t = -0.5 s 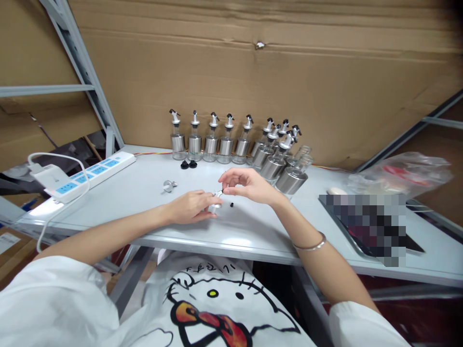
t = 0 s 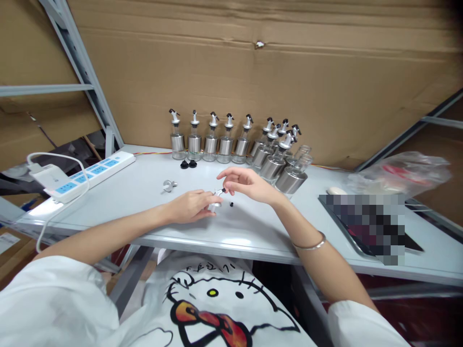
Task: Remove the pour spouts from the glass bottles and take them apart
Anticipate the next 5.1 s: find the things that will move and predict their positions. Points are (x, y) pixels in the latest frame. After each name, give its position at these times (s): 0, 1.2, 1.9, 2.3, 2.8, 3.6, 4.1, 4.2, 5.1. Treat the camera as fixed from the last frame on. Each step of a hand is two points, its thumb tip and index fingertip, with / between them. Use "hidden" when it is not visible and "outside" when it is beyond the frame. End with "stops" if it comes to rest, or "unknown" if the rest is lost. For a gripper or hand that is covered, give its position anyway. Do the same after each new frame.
silver pour spout body: (216, 200) (216, 199) (215, 199) (216, 200) (217, 199) (225, 186) (225, 185) (225, 185) (230, 173)
black ribbed stopper: (192, 164) (192, 164) (192, 164) (192, 164) (192, 164) (193, 164) (191, 167) (191, 168) (220, 195)
left hand: (215, 214)/(220, 204) (212, 210)/(219, 203) (211, 210)/(218, 204) (212, 213)/(220, 206) (212, 215)/(221, 206) (192, 160)/(193, 153) (190, 166)/(193, 166) (190, 167)/(193, 167) (209, 191)/(221, 196)
right hand: (224, 186)/(219, 182) (224, 191)/(225, 190) (224, 193)/(225, 191) (224, 196)/(225, 193) (222, 193)/(211, 196) (235, 172)/(225, 179) (235, 173)/(225, 179) (235, 173)/(225, 179) (239, 170)/(235, 168)

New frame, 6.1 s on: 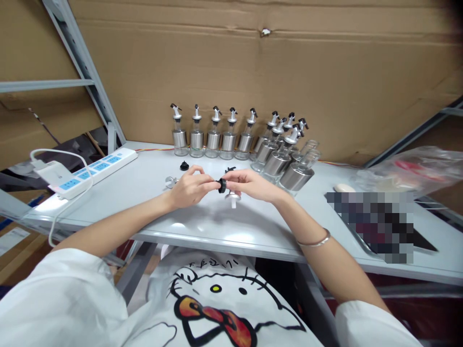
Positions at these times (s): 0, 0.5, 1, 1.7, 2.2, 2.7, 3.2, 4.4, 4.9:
silver pour spout body: (234, 196) (233, 195) (230, 196) (228, 181) (228, 184) (226, 184) (223, 183) stops
left hand: (207, 186)/(219, 187) (215, 190)/(216, 183) (215, 189)/(216, 186) (209, 189)/(211, 185) (217, 191)/(216, 186) stops
right hand: (222, 186)/(219, 188) (221, 184)/(224, 183) (222, 186)/(221, 183) (233, 175)/(227, 177) (234, 179)/(229, 177) (227, 182)/(228, 178) (224, 186)/(228, 181) (223, 189)/(228, 184) (222, 186)/(229, 185)

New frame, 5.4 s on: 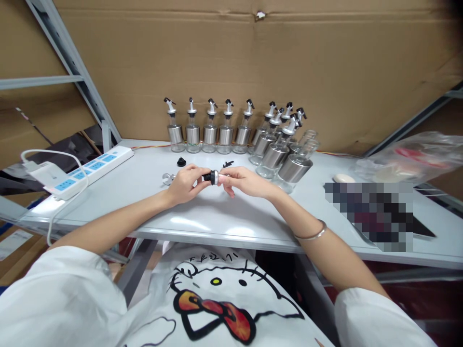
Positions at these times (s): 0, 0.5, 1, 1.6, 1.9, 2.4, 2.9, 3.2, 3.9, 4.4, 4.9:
left hand: (211, 181)/(212, 176) (209, 177)/(210, 175) (212, 179)/(212, 174) (211, 180)/(211, 176) (210, 178)/(209, 178) (208, 176)/(206, 181) (215, 188)/(211, 186) (214, 186)/(207, 185) (213, 193)/(205, 190) (210, 191)/(202, 186) (214, 179)/(202, 179)
right hand: (216, 178)/(220, 187) (215, 178)/(218, 183) (218, 172)/(221, 185) (217, 175)/(221, 185) (215, 177)/(217, 184) (215, 178)/(217, 185) (217, 180)/(224, 193) (217, 178)/(222, 190) (213, 183)/(220, 195) (214, 182)/(216, 195) (213, 182)/(210, 176)

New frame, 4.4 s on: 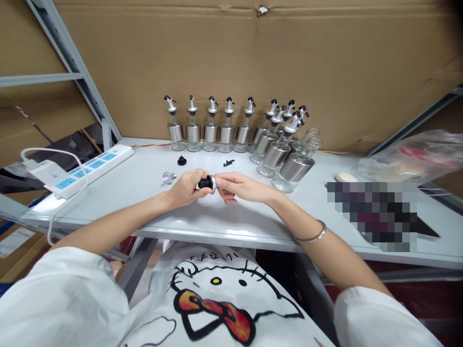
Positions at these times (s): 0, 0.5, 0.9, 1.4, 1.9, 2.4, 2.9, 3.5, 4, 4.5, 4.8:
silver pour spout body: (214, 183) (215, 176) (215, 180) (216, 186) (215, 187) (214, 188) (214, 189) (214, 189) (215, 188) (214, 192) (214, 193)
black ribbed stopper: (206, 183) (209, 175) (214, 175) (216, 177) (215, 178) (214, 180) stops
left hand: (210, 191)/(203, 185) (215, 178)/(202, 178) (210, 178)/(207, 180) (210, 183)/(208, 176) (210, 184)/(209, 176) (208, 187)/(208, 178) (207, 188)/(203, 183) (209, 188)/(206, 179) (211, 188)/(212, 173) (211, 192)/(215, 176) (210, 192)/(214, 179)
right hand: (215, 181)/(217, 195) (214, 181)/(211, 175) (215, 181)/(211, 173) (218, 184)/(213, 176) (219, 186)/(213, 177) (219, 188)/(213, 181) (220, 190)/(215, 182) (218, 189)/(216, 177) (218, 187)/(214, 176) (218, 192)/(213, 179) (218, 193)/(216, 179)

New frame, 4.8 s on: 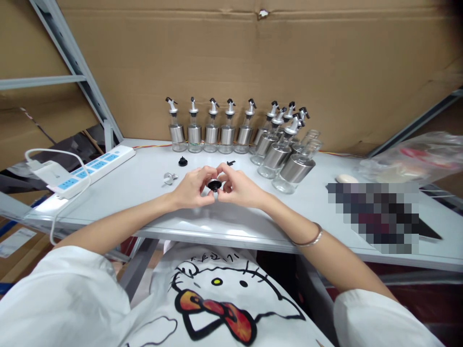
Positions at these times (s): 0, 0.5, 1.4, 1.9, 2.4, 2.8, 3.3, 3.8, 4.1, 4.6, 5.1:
silver pour spout body: (215, 194) (215, 185) (216, 169) (214, 170) (215, 175) (217, 174) (218, 176) (218, 176) (218, 174) (218, 174) (214, 178)
black ribbed stopper: (215, 184) (215, 179) (215, 174) (213, 177) (211, 180) (214, 183) (216, 184) (216, 184) (216, 181) (215, 181) (214, 185)
black spout lever: (229, 164) hidden hidden hidden hidden hidden hidden (227, 166) (227, 166) (234, 176) (225, 157)
left hand: (211, 193)/(215, 180) (213, 188)/(211, 173) (219, 182)/(212, 170) (217, 183)/(216, 172) (211, 185)/(216, 177) (217, 189)/(217, 179) (220, 189)/(222, 178) (220, 189)/(222, 181) (219, 187)/(222, 180) (217, 185)/(221, 178) (218, 189)/(219, 181)
right hand: (219, 193)/(216, 180) (216, 188)/(216, 176) (216, 177)/(220, 172) (218, 176)/(221, 173) (218, 176)/(219, 178) (222, 172)/(225, 170) (236, 165)/(229, 160) (236, 173)/(226, 165) (235, 173)/(225, 164) (240, 175)/(233, 176) (229, 162)/(232, 164)

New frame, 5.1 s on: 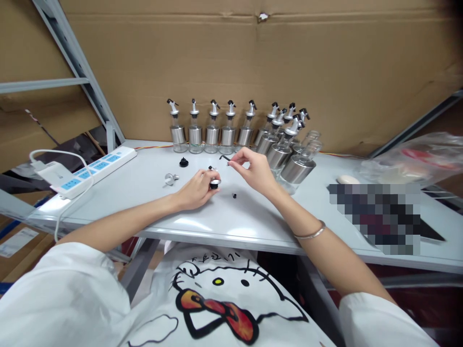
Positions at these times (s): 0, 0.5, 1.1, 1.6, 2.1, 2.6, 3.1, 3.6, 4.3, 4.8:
silver pour spout body: (214, 178) (214, 180) (216, 175) (219, 176) (217, 175) (215, 174) (216, 178) (219, 170) stops
black ribbed stopper: (214, 186) (213, 188) (213, 183) (215, 183) (214, 183) (214, 182) (216, 187) (218, 177) stops
black spout lever: (225, 158) (216, 165) (218, 164) (222, 166) (219, 166) (217, 165) (217, 168) (217, 161) hidden hidden
left hand: (219, 189)/(219, 181) (219, 193)/(218, 184) (219, 189)/(214, 158) (220, 190)/(219, 159) (220, 190)/(217, 159) (220, 188)/(216, 160) (221, 192)/(219, 166) (215, 180)/(215, 174) (214, 176)/(211, 180) (212, 177)/(210, 180)
right hand: (229, 163)/(233, 165) (221, 169)/(227, 174) (221, 171)/(227, 174) (213, 183)/(225, 176) (214, 183)/(223, 182) (215, 181)/(223, 184) (213, 188)/(211, 175) (220, 175)/(214, 151) (219, 172)/(214, 177) (217, 179)/(213, 178)

